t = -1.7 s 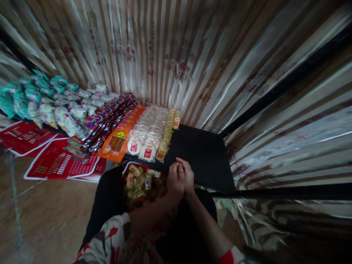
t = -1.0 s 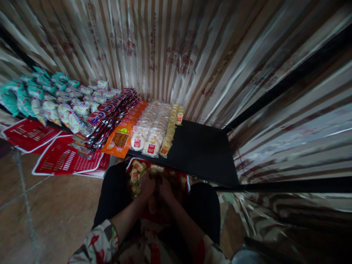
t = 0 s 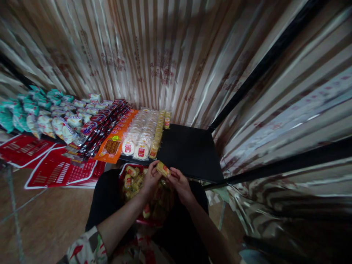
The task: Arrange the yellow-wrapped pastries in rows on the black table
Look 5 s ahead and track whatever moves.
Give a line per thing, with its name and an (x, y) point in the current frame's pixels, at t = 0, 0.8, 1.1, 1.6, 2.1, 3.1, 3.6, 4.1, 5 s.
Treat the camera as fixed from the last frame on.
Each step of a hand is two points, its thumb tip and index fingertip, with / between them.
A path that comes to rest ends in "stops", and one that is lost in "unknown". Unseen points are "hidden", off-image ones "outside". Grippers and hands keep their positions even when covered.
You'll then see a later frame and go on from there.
yellow-wrapped pastry: (163, 169) (176, 149) (175, 138) (169, 127) stops
yellow-wrapped pastry: hidden (150, 172) (150, 172) (150, 172) (150, 172) (150, 172) (148, 172) (151, 173) (173, 175)
left hand: (164, 173)/(158, 162) (174, 155)/(170, 152) (174, 149)/(171, 143) (176, 137)/(173, 130) unknown
right hand: (168, 175)/(169, 168) (179, 146)/(181, 144) (176, 135)/(178, 132) (169, 125)/(170, 121) (169, 126)/(170, 122) (168, 161)/(164, 158) (155, 176)/(153, 172) (156, 174)/(153, 170) (180, 171)/(178, 177)

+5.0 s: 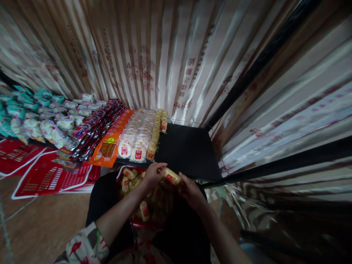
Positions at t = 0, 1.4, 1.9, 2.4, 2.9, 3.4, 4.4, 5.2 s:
yellow-wrapped pastry: (172, 177) (165, 130) stops
yellow-wrapped pastry: hidden hidden hidden hidden (147, 173) (148, 174) (159, 177) (173, 153)
left hand: (163, 171)/(167, 165) (167, 138)/(165, 132) (166, 136)/(166, 131) (167, 142)/(167, 139) (156, 177)/(161, 173) (144, 183)/(147, 179) (149, 178)/(151, 170) (170, 154)/(173, 145)
right hand: (179, 173)/(177, 180) (167, 131)/(168, 128) (166, 131)/(166, 129) (168, 138)/(170, 134) (167, 164)/(165, 161) (159, 181)/(157, 178) (167, 175)/(167, 178) (174, 162)/(175, 159)

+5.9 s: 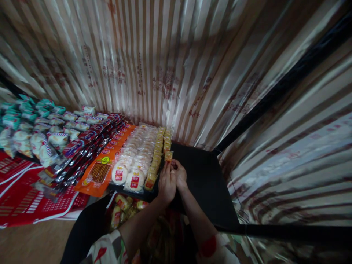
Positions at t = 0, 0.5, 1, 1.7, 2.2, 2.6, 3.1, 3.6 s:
yellow-wrapped pastry: hidden hidden hidden (141, 208) (141, 208) (143, 205) (146, 212) (159, 218)
left hand: (172, 172)/(171, 164) (170, 167)/(169, 159) (170, 166)/(168, 159) (172, 194)/(173, 184) (145, 220)/(149, 214) (136, 211)/(140, 205) (138, 213)/(141, 208) (152, 224)/(152, 216)
right hand: (170, 165)/(169, 162) (169, 161)/(169, 154) (168, 162)/(167, 153) (170, 186)/(167, 175) (152, 222)/(148, 209) (152, 211)/(149, 206) (154, 213)/(153, 208) (159, 218)/(161, 208)

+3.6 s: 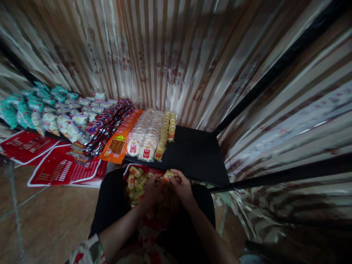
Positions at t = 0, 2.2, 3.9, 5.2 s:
yellow-wrapped pastry: (168, 177) (170, 139) stops
yellow-wrapped pastry: hidden hidden (163, 189) (175, 147)
left hand: (163, 182)/(163, 177) (173, 147)/(171, 142) (164, 194)/(162, 189) (178, 161)/(176, 152)
right hand: (169, 175)/(170, 171) (171, 141)/(172, 137) (167, 192)/(164, 190) (176, 151)/(177, 147)

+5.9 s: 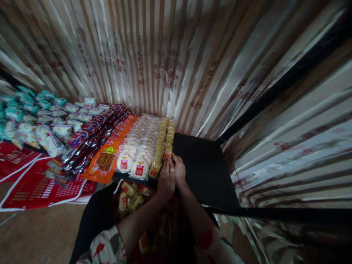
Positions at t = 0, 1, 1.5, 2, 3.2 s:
yellow-wrapped pastry: hidden hidden (142, 229) (148, 213) (168, 158)
left hand: (171, 169)/(170, 160) (148, 209)/(153, 205) (140, 229)/(139, 227) (143, 218)/(143, 211) (169, 176)/(169, 165)
right hand: (170, 159)/(170, 152) (167, 187)/(165, 182) (146, 236)/(143, 229) (151, 221)/(150, 211) (170, 162)/(171, 156)

